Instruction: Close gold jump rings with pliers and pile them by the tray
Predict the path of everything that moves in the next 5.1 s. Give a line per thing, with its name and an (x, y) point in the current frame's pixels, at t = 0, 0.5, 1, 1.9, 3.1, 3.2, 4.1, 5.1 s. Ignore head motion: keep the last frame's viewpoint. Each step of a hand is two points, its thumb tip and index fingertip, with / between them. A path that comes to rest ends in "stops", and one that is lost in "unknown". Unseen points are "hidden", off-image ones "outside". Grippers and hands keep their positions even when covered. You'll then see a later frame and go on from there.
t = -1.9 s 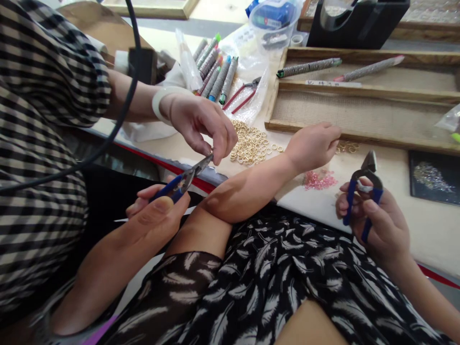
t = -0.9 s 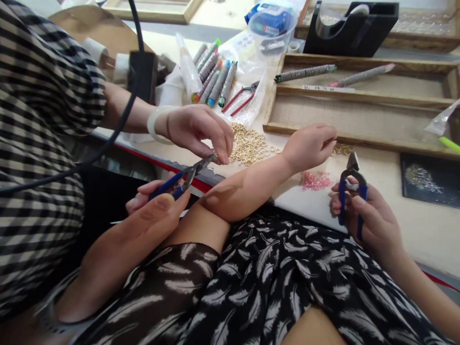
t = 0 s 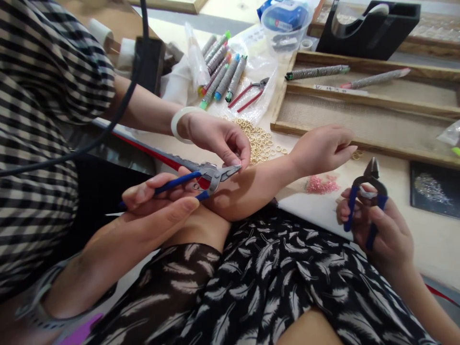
blue-handled pliers: (369, 194) (369, 197) (377, 200) (378, 198) (375, 197) (379, 196) (371, 172) (375, 175)
left hand: (358, 146)/(333, 154) (353, 143)/(331, 147) (354, 144)/(331, 151) (348, 143)/(333, 152) (346, 155)/(334, 158) (342, 154)/(331, 158) (323, 171)/(316, 177) (359, 146)/(352, 145)
right hand: (370, 205)/(356, 191) (369, 206)/(356, 196) (377, 213)/(365, 195) (379, 214)/(368, 192) (377, 210)/(364, 191) (379, 213)/(366, 191) (362, 182)/(354, 166) (378, 190)/(364, 179)

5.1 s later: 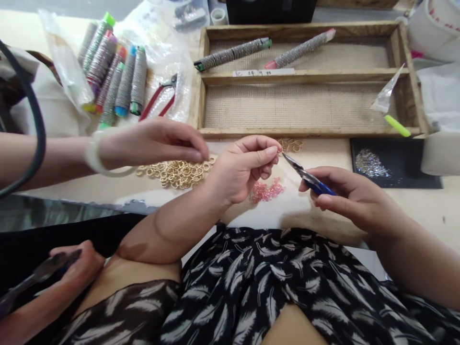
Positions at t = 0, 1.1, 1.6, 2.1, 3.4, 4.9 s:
left hand: (282, 151)/(275, 153) (287, 150)/(279, 148) (275, 142)/(272, 147) (277, 148)/(274, 155) stops
right hand: (310, 199)/(302, 183) (333, 184)/(302, 188) (312, 197)/(293, 198) (299, 201)/(293, 176) (301, 199)/(294, 175) (297, 199)/(293, 172)

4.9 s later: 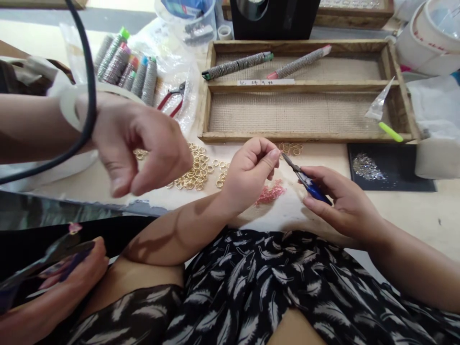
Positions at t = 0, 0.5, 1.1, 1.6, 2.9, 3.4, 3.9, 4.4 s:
blue-handled pliers: (307, 182) (308, 182) (316, 192) (314, 191) (305, 185) (306, 185) (307, 187) (305, 184)
left hand: (279, 150)/(275, 160) (281, 154)/(278, 160) (278, 180)/(291, 181) (276, 178)/(282, 181) (277, 158)/(270, 148) (272, 157)/(279, 156) (276, 163)/(282, 157) (281, 161)/(280, 159)
right hand: (298, 199)/(294, 174) (299, 198)/(294, 172) (316, 211)/(298, 188) (316, 211)/(299, 187) (319, 196)/(302, 198) (320, 193)/(296, 191) (322, 192)/(298, 193) (319, 196)/(299, 196)

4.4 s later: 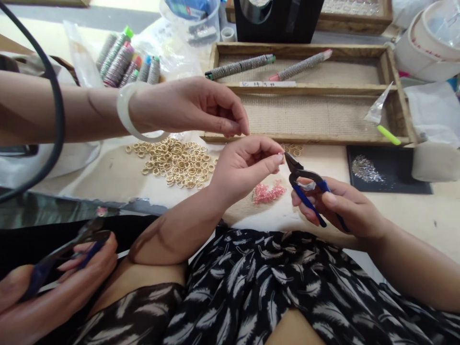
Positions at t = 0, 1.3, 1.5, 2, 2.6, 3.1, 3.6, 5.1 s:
blue-handled pliers: (306, 184) (298, 193) (298, 191) (300, 190) (305, 187) (311, 177) (309, 179) (305, 186)
gold jump ring: hidden hidden (255, 163) (261, 159) (270, 154) (276, 153) (279, 155) (281, 156)
left hand: (284, 161)/(282, 159) (239, 170)/(238, 168) (235, 168)/(239, 168) (254, 165)/(260, 163) (258, 158)/(265, 163) (273, 158)/(276, 150) (273, 160)/(278, 159) (275, 161)/(288, 155)
right hand: (321, 196)/(300, 196) (298, 202)/(294, 207) (301, 199)/(295, 203) (304, 199)/(297, 204) (308, 195)/(299, 199) (316, 186)/(305, 193) (315, 189)/(303, 194) (315, 190)/(298, 193)

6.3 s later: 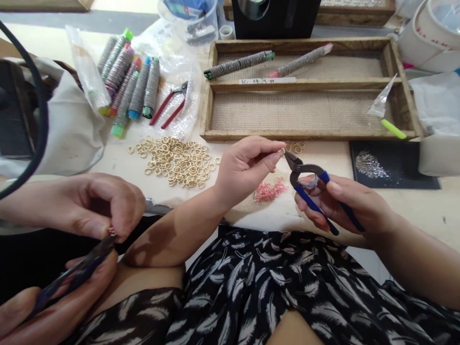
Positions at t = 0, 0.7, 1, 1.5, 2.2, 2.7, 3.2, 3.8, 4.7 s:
blue-handled pliers: (310, 183) (307, 186) (302, 186) stops
left hand: (280, 157)/(289, 150) (274, 157)/(283, 162) (265, 158)/(282, 160) (275, 166)/(277, 161) (281, 168)/(275, 162) (271, 161)/(275, 162) (272, 162)/(277, 166) (266, 165)/(278, 167) (271, 158)/(273, 168)
right hand: (326, 185)/(299, 187) (324, 190)/(299, 191) (313, 195)/(297, 198) (309, 199)/(298, 206) (308, 200)/(297, 202) (315, 193)/(300, 203) (313, 199)/(301, 208) (303, 204)/(292, 192) (299, 202)/(292, 182)

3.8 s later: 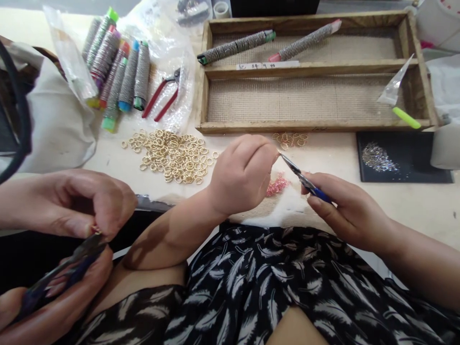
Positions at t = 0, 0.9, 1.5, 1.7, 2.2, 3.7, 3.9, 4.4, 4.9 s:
blue-handled pliers: (306, 182) (304, 179) (308, 176) (308, 177) (304, 179) (308, 178) (323, 166) (319, 171) (313, 174)
left hand: (266, 160)/(279, 161) (270, 151)/(273, 163) (271, 150)/(266, 155) (271, 150)/(266, 155) (276, 153)/(270, 160) (267, 148)/(269, 160) (270, 149)/(266, 157) (224, 155)/(229, 161) (227, 155)/(231, 160)
right hand: (305, 201)/(293, 188) (301, 198)/(293, 177) (316, 185)/(304, 193) (316, 186)/(304, 194) (315, 192)/(302, 197) (314, 195)/(304, 191) (333, 182)/(316, 175) (326, 188)/(314, 179) (318, 188)/(309, 182)

